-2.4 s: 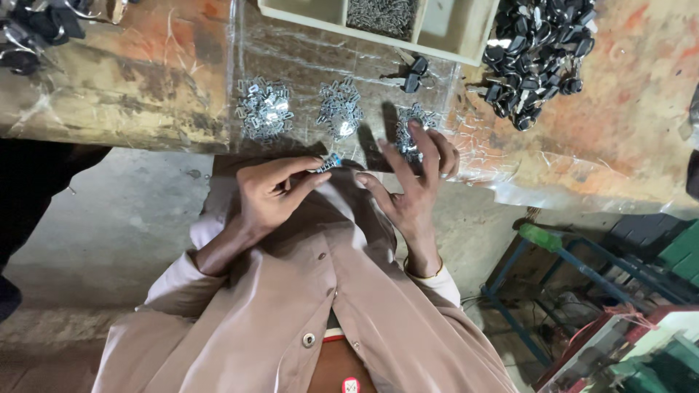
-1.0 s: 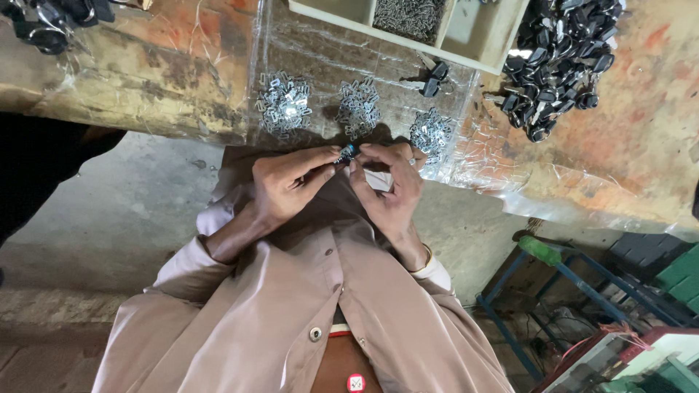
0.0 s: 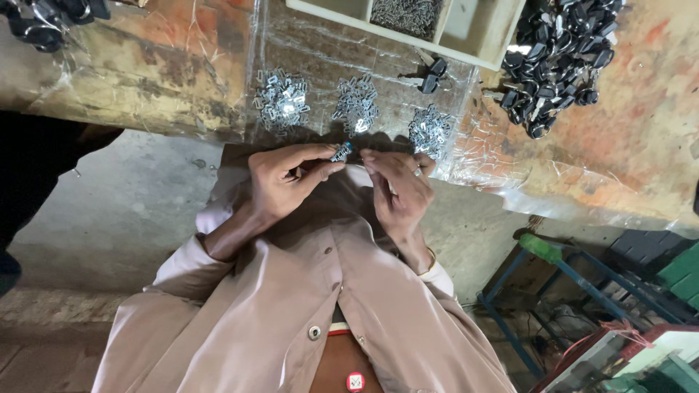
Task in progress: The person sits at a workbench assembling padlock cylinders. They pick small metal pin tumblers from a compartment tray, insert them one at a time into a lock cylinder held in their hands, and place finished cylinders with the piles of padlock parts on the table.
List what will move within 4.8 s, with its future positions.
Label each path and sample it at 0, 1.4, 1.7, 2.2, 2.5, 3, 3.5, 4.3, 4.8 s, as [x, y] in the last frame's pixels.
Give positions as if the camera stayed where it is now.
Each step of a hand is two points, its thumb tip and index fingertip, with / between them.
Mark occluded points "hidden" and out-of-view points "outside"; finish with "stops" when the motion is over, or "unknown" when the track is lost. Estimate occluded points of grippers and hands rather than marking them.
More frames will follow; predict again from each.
blue-tipped lock cylinder: [343, 152] [357, 164] [360, 173] [332, 151] [336, 149] [346, 148] [305, 147] [323, 148] [331, 149]
left hand: [335, 167]/[328, 150] [343, 178]/[343, 166] [351, 188]/[349, 173] [326, 165]/[318, 148] [330, 162]/[323, 147] [328, 164]/[332, 149] [300, 162]/[292, 146] [319, 162]/[310, 146] [320, 163]/[319, 152]
right hand: [368, 163]/[371, 160] [361, 176]/[376, 171] [378, 184]/[382, 170] [377, 172]/[380, 168] [357, 176]/[361, 166] [349, 162]/[360, 139] [324, 161]/[323, 130] [343, 162]/[347, 155] [333, 167]/[342, 146]

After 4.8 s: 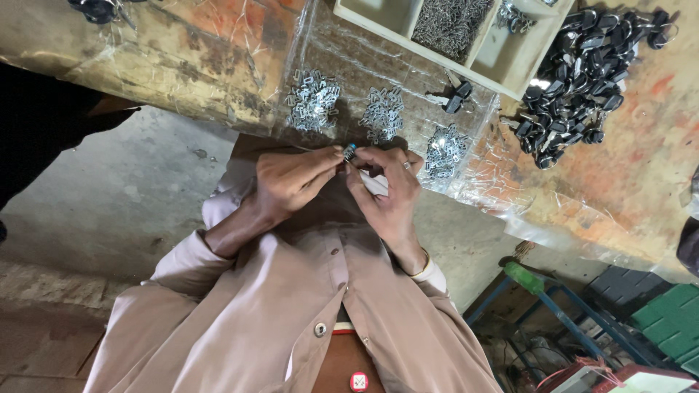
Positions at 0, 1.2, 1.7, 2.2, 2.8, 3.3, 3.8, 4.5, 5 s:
blue-tipped lock cylinder: [348, 153] [348, 154] [370, 154] hidden hidden hidden hidden hidden hidden
black-headed keys on a ring: [457, 96] [399, 152] [401, 151] hidden hidden hidden hidden hidden hidden
blue-tipped lock cylinder: hidden hidden hidden hidden hidden hidden outside [439, 3] outside
black-headed keys on a ring: hidden hidden hidden hidden hidden [545, 111] [534, 94] [544, 102] [464, 90]
left hand: [336, 165]/[337, 154] [345, 157]/[347, 141] [356, 165]/[351, 133] [352, 117]/[352, 99] outside outside outside [438, 1]/outside outside
right hand: [349, 171]/[361, 151] [388, 159]/[394, 140] [411, 154]/[398, 141] outside [524, 98]/[535, 87] [523, 96]/[526, 86] [511, 89]/[525, 79] [548, 91]/[557, 98] [448, 103]/[465, 89]

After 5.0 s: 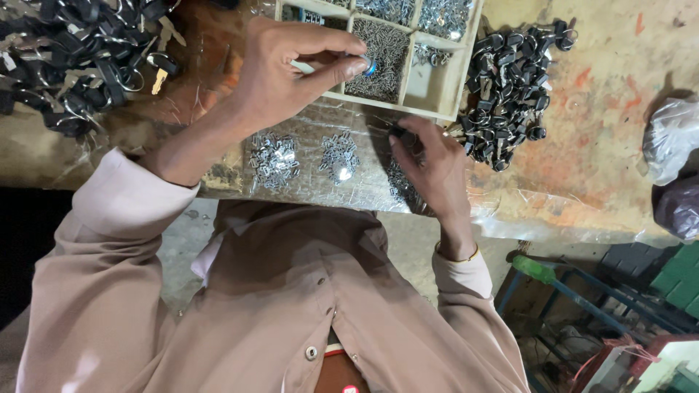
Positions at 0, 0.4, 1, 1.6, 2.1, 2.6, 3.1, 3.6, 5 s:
blue-tipped lock cylinder: [364, 66] [370, 61] [369, 67] [361, 72] [368, 66] [365, 76] [367, 82] [367, 81] [371, 71]
left hand: [359, 63]/[360, 44] [362, 70]/[366, 42] [362, 79]/[365, 53] [360, 84]/[360, 56] [360, 80]/[362, 56] [365, 86]/[359, 65] [366, 93]/[359, 72] [366, 92]/[361, 72] [359, 79]/[366, 54]
right hand: [396, 142]/[408, 128] [404, 118]/[410, 108] [391, 64]/[394, 55] [378, 75]/[372, 62] [380, 81]/[387, 67] [379, 77]/[378, 68] [374, 79]/[372, 70] [377, 76]/[385, 70] [391, 61]/[395, 52]

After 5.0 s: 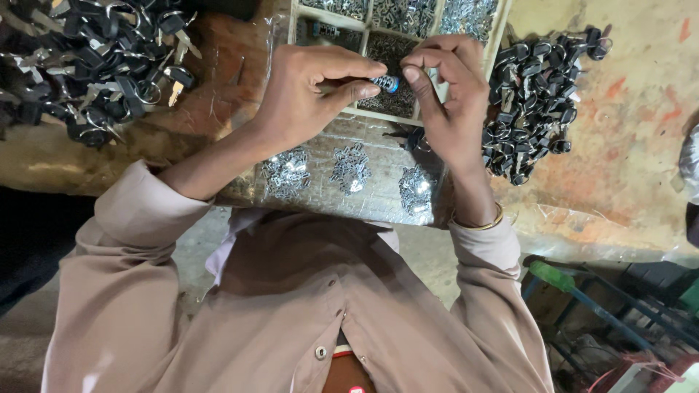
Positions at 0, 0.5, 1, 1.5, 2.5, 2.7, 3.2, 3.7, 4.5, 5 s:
blue-tipped lock cylinder: [384, 82] [381, 87] [382, 86] [382, 87] [387, 85] [386, 86] [389, 81] [388, 72] [299, 177] [337, 200]
left hand: [372, 90]/[380, 65] [374, 94]/[372, 79] [376, 93]/[374, 79] [377, 93]/[375, 79] [377, 94]/[375, 79] [377, 95]/[375, 79] [377, 89]/[376, 75] [380, 81]/[373, 65] [293, 189]/[283, 174] [330, 212]/[325, 198]
right hand: [406, 71]/[410, 62] [391, 83]/[387, 73] [394, 85]/[392, 73] [393, 84]/[393, 74] [401, 78]/[404, 73] [399, 79]/[405, 75] [413, 85]/[409, 64] [409, 156]/[411, 137] [329, 217]/[330, 202] [361, 204]/[362, 198]

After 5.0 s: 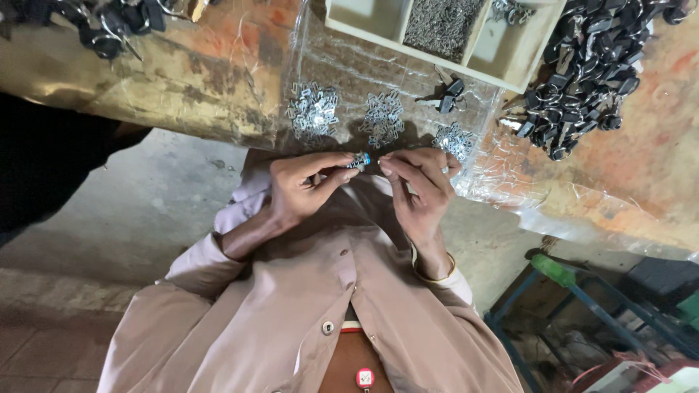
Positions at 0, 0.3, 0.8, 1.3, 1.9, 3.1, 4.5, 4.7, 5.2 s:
right hand: [384, 167]/[387, 161] [372, 174]/[391, 151] [375, 176]/[385, 162] [376, 187]/[380, 182] [371, 174]/[382, 166] [386, 194]/[390, 190] [387, 170]/[395, 164] [385, 171]/[391, 164] [364, 178]/[379, 167]

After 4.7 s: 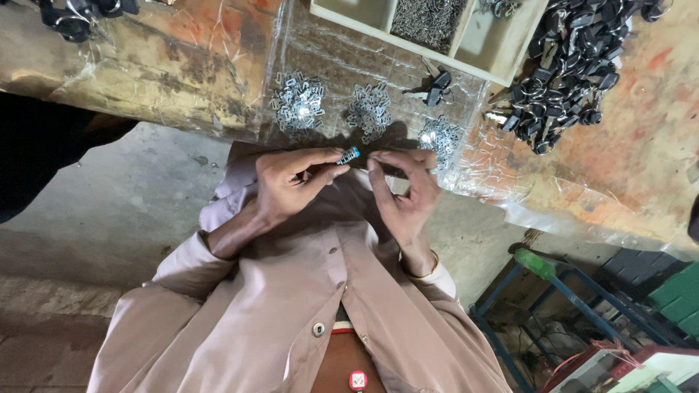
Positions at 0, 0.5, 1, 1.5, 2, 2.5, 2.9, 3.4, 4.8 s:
blue-tipped lock cylinder: [348, 156] [350, 159] [343, 157] [345, 156] [318, 147] [338, 150] [341, 150] [342, 150] [343, 166]
left hand: [338, 170]/[336, 153] [338, 171]/[336, 159] [333, 169]/[331, 152] [332, 167]/[333, 150] [311, 161]/[306, 146] [329, 163]/[324, 146] [334, 164]/[329, 147] [336, 164]/[329, 147] [341, 174]/[345, 156]
right hand: [373, 164]/[380, 157] [352, 171]/[367, 160] [374, 174]/[375, 164] [354, 167]/[357, 151] [331, 167]/[335, 143] [370, 165]/[374, 161] [363, 159]/[366, 151] [356, 159]/[361, 147] [427, 107]/[444, 87]

